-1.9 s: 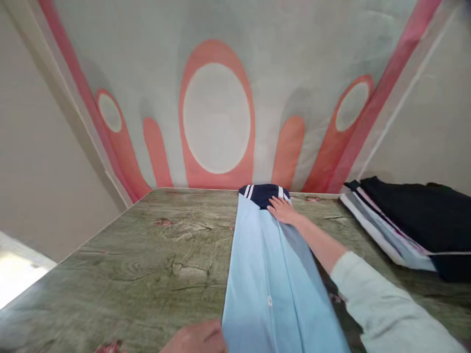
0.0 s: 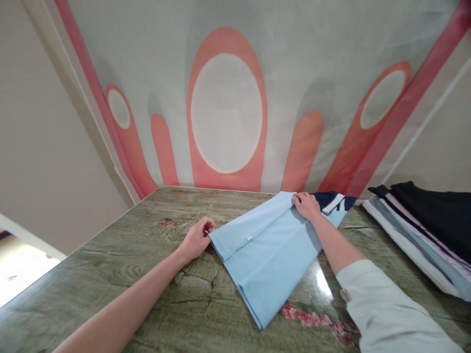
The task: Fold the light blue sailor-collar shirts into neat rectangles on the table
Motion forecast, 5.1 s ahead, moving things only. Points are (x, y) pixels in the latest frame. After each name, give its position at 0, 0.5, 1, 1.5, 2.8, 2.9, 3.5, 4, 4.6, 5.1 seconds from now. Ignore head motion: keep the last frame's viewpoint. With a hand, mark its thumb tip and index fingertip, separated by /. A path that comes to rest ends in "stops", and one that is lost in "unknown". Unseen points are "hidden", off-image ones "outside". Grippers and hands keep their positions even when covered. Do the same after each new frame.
left hand: (210, 235)/(213, 232) (208, 241)/(222, 237) (216, 251)/(233, 244) (230, 259)/(230, 255) (223, 252)/(238, 245) (217, 251)/(235, 233) (207, 246)/(221, 240) (206, 242)/(212, 240) (219, 255)/(232, 250) (254, 294)/(251, 293)

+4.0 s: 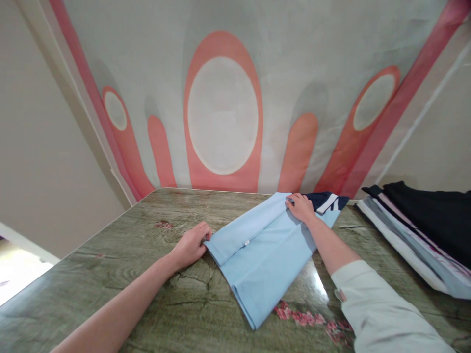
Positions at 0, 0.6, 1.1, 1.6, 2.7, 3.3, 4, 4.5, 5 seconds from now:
light blue shirt with navy shoulders: (272, 243) (274, 245) (273, 250) (274, 250) (273, 250) (274, 250) (281, 249) (286, 253) (296, 259)
left hand: (203, 244)/(208, 242) (215, 256)/(227, 252) (249, 295)/(246, 294) (227, 269)/(236, 244) (227, 266)/(228, 266) (233, 273)/(241, 255) (215, 292)/(239, 259) (236, 279)/(243, 248) (245, 313)/(248, 314)

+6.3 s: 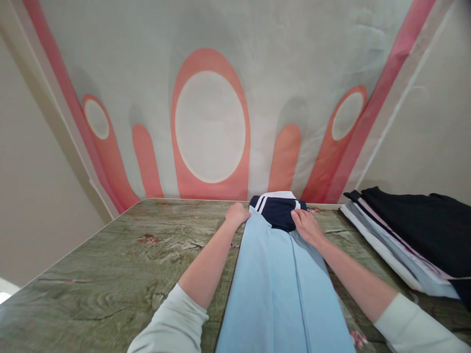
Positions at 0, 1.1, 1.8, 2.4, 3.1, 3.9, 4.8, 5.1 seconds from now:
light blue shirt with navy shoulders: (281, 269) (281, 269) (280, 268) (281, 269) (286, 259) (292, 259) (290, 261) (281, 255)
left hand: (248, 215)/(245, 216) (265, 219)/(259, 209) (264, 238)/(259, 222) (273, 247)/(271, 227) (280, 229)/(279, 215) (279, 286)/(280, 259) (263, 291)/(266, 262) (251, 268)/(257, 244)
right hand: (293, 213)/(292, 213) (292, 218)/(293, 213) (296, 228)/(297, 218) (295, 253)/(292, 234) (300, 236)/(299, 223) (299, 270)/(297, 245) (282, 242)/(274, 230) (276, 227)/(273, 216)

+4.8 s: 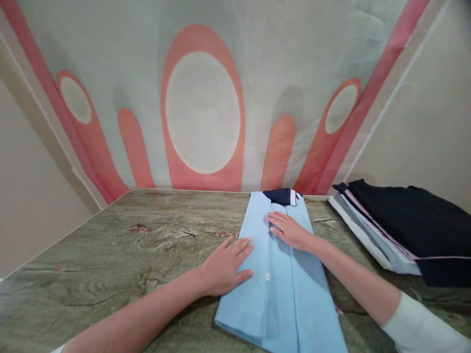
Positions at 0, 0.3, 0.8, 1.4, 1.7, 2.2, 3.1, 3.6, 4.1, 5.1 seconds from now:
light blue shirt with navy shoulders: (279, 247) (270, 243) (261, 237) (263, 239) (264, 239) (263, 240) (262, 240) (260, 241) (261, 243) (266, 251)
left hand: (252, 275)/(256, 249) (242, 254)/(248, 233) (235, 260)/(230, 258) (233, 262)/(237, 263) (234, 272)/(241, 257) (218, 271)/(228, 267) (204, 259)/(217, 255) (213, 274)/(218, 264) (228, 302)/(235, 292) (257, 304)/(259, 271)
right hand: (272, 231)/(265, 220) (267, 217)/(264, 207) (262, 210)/(262, 202) (262, 211)/(261, 199) (260, 212)/(255, 211) (259, 215)/(253, 217) (254, 225)/(254, 227) (256, 227)/(252, 228) (257, 238)/(248, 234) (267, 312)/(251, 270)

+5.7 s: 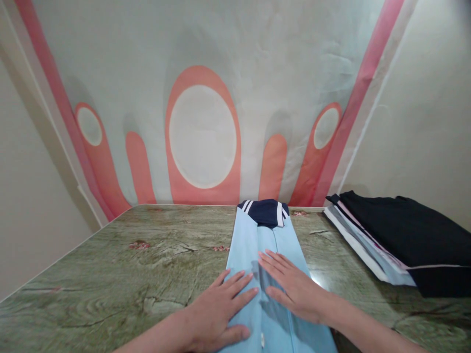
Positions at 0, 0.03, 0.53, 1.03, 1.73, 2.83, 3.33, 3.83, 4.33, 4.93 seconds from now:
left hand: (250, 339)/(260, 293) (250, 340)/(260, 293) (246, 349)/(264, 320) unknown
right hand: (271, 291)/(259, 262) (271, 285)/(261, 258) (280, 292)/(270, 264) (282, 306)/(270, 272) (285, 300)/(272, 268) (271, 223)/(271, 214) (278, 210)/(278, 206) (279, 209)/(279, 209) (271, 217)/(267, 211) (274, 216)/(275, 208)

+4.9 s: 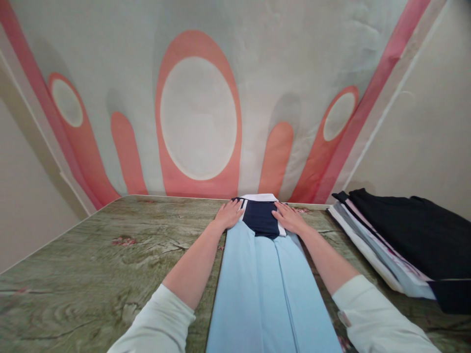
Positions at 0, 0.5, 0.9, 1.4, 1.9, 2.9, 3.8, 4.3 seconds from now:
light blue shirt with navy shoulders: (265, 268) (265, 268) (265, 268) (266, 270) (267, 270) (267, 275) (268, 281) (268, 276)
left hand: (244, 210)/(243, 202) (241, 209)/(237, 201) (239, 208)/(236, 202) (257, 225)/(257, 217) (257, 221)/(257, 213) (254, 259)/(258, 242) (257, 271)/(258, 246) (259, 264)/(259, 241)
right hand: (274, 212)/(275, 203) (289, 205)/(288, 202) (285, 208)/(284, 204) (274, 221)/(274, 211) (275, 219)/(276, 208) (282, 250)/(275, 237) (281, 275)/(275, 248) (279, 259)/(275, 237)

